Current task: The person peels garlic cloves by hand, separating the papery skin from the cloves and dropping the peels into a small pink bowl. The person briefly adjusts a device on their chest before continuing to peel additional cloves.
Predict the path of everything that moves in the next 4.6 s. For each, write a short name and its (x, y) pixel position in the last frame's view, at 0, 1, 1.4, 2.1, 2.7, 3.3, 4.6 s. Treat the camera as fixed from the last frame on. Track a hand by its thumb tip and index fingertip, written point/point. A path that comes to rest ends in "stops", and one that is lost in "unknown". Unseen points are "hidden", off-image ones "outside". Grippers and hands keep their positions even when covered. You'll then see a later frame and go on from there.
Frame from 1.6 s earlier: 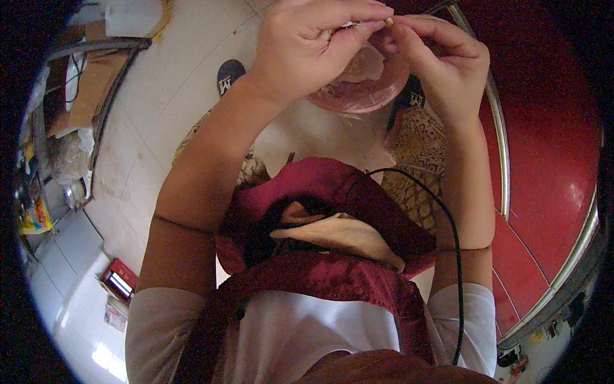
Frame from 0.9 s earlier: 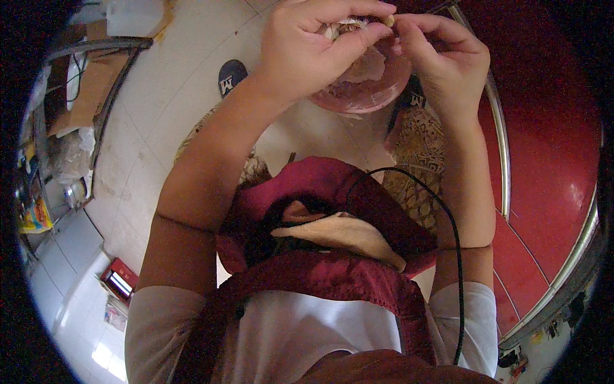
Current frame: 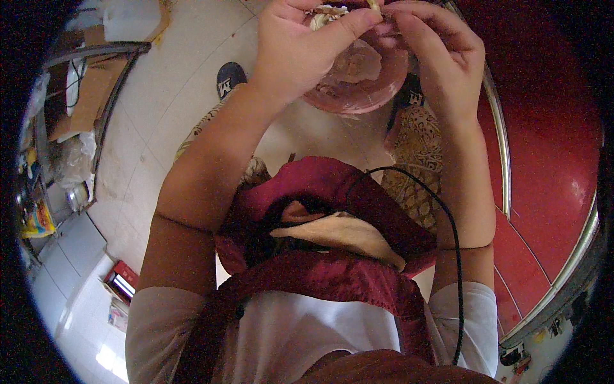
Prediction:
garlic bulb: (326, 17) (326, 22) (335, 27) (349, 36) (338, 38) (334, 31) (325, 27)
garlic clove: (374, 6) (374, 14) (376, 14) (381, 23) (377, 22) (375, 19) hidden
left hand: (361, 15)/outside (366, 26)/(372, 6) (367, 27)/(377, 7) (354, 28)/(382, 12) (361, 28)/(377, 11) (360, 29)/(371, 11) (331, 3)/outside
right hand: (402, 22)/(388, 13) (389, 22)/(385, 19) (394, 25)/(387, 17) (388, 27)/(386, 24) (386, 28)/(384, 26) (385, 30)/(383, 23) (388, 22)/(386, 17)

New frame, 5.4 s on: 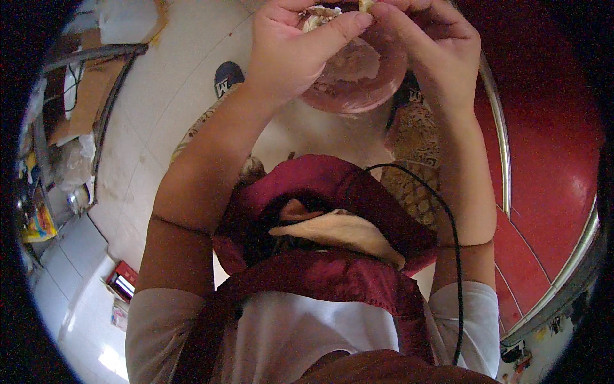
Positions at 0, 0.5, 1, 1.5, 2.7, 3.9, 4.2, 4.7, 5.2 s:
garlic bulb: (321, 18) (325, 10) (323, 7) (311, 15) (316, 29) (311, 23) (317, 27) (320, 36) (337, 40)
garlic clove: (366, 5) outside outside outside (366, 15) (360, 4) (364, 10) (370, 17) (373, 19)
left hand: (353, 20)/outside (356, 13)/outside (359, 10)/outside (345, 16)/outside (353, 30)/(359, 10) (351, 18)/outside (353, 23)/(360, 2) (349, 27)/(362, 12) (351, 30)/(367, 16)
right hand: (382, 12)/(381, 7) (389, 2)/(387, 2) (390, 1)/outside (403, 9)/(390, 7) (384, 20)/(379, 14) (394, 25)/(392, 29) (385, 18)/(384, 14) (388, 24)/(382, 21) (385, 30)/(382, 24)

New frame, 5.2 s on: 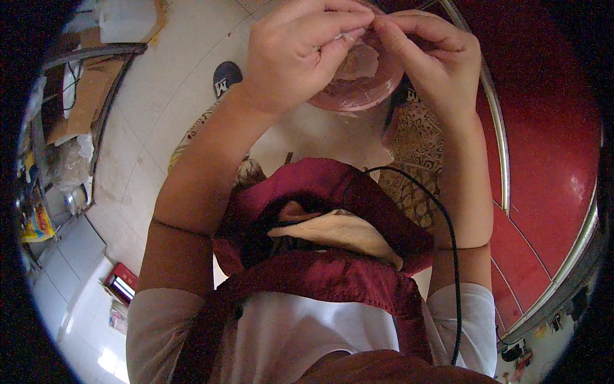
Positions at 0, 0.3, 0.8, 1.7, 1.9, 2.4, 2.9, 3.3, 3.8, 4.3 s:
garlic bulb: (338, 37) (343, 43) (336, 38) (313, 18) (314, 18) (330, 32) (320, 26) (319, 20) (319, 21) (329, 31)
garlic clove: (371, 18) (372, 20) (375, 22) (359, 4) (358, 2) (371, 11) (360, 2) (358, 1) (368, 6) (373, 12)
left hand: (351, 29)/(366, 15) (357, 36)/(373, 21) (359, 29)/(370, 18) (346, 13)/(356, 1) (341, 11)/outside (347, 12)/(354, 0) (341, 7)/outside (343, 6)/outside (351, 14)/(358, 4) (350, 17)/(360, 7)
right hand: (383, 28)/(379, 23) (389, 31)/(386, 25) (386, 32)/(385, 21) (383, 21)/(385, 21) (385, 22)/(386, 21) (413, 37)/(391, 31) (395, 18)/(385, 22) (399, 16)/(393, 7) (391, 15)/(387, 15) (388, 20)/(377, 13)

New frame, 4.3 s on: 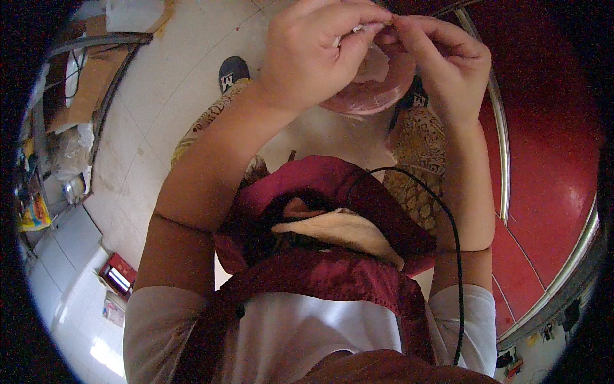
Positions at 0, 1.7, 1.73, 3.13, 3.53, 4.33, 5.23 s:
garlic bulb: (347, 36) (340, 26) (339, 23) (342, 33) (343, 31) (338, 27) (345, 32)
right hand: (406, 28)/(396, 20) (417, 27)/(412, 22) (418, 26)/(412, 23) (404, 26)/(396, 24) (406, 25)/(397, 24) (401, 25)/(394, 23) (410, 30)/(401, 26)

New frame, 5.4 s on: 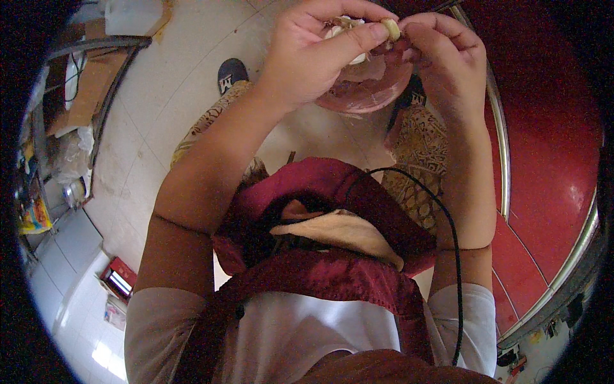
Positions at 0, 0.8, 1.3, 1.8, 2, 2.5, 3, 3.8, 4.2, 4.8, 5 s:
garlic clove: (390, 30) (390, 35) (383, 23) (384, 22) (385, 23) (384, 20) stops
left hand: (372, 32)/(382, 20) (371, 38)/(385, 29) (364, 26)/(374, 16) (364, 27)/(374, 17) (364, 27)/(375, 17) (363, 27)/(371, 15) (361, 26)/(372, 14) (365, 25)/(376, 13) (365, 23)/(376, 12) stops
right hand: (415, 28)/(403, 23) (410, 35)/(400, 33) (399, 33)/(395, 24) (400, 30)/(395, 26) (401, 32)/(394, 26) (404, 29)/(398, 21) (400, 28)/(394, 22) (405, 28)/(399, 20) (401, 31)/(396, 26) (405, 30)/(399, 23) (398, 29)/(395, 26)

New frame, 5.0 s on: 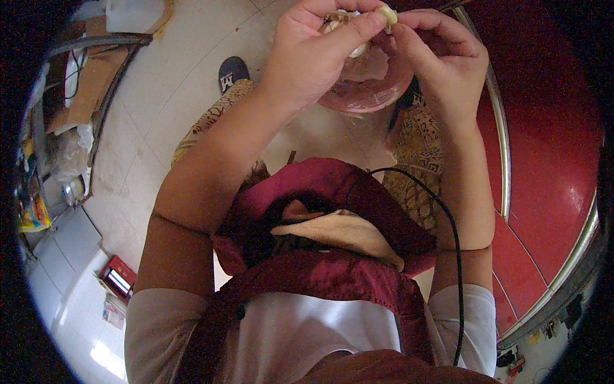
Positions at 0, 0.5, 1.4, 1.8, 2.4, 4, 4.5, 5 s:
garlic bulb: (345, 32) (346, 34) (348, 34) (349, 35) (337, 25) (347, 35) (354, 38) (358, 15)
garlic clove: (387, 15) (390, 23) (395, 29) (398, 31) (382, 12) (393, 18) hidden hidden
left hand: (366, 18)/(375, 10) (372, 27)/(381, 18) (378, 31)/(390, 21) (382, 35)/(395, 23) (363, 17)/(375, 4) (363, 14)/(377, 15) outside/(365, 14) outside
right hand: (400, 29)/(397, 25) (408, 29)/(402, 24) (410, 32)/(406, 26) (421, 28)/(410, 33) (407, 25)/(407, 18) (427, 35)/(426, 30) unknown

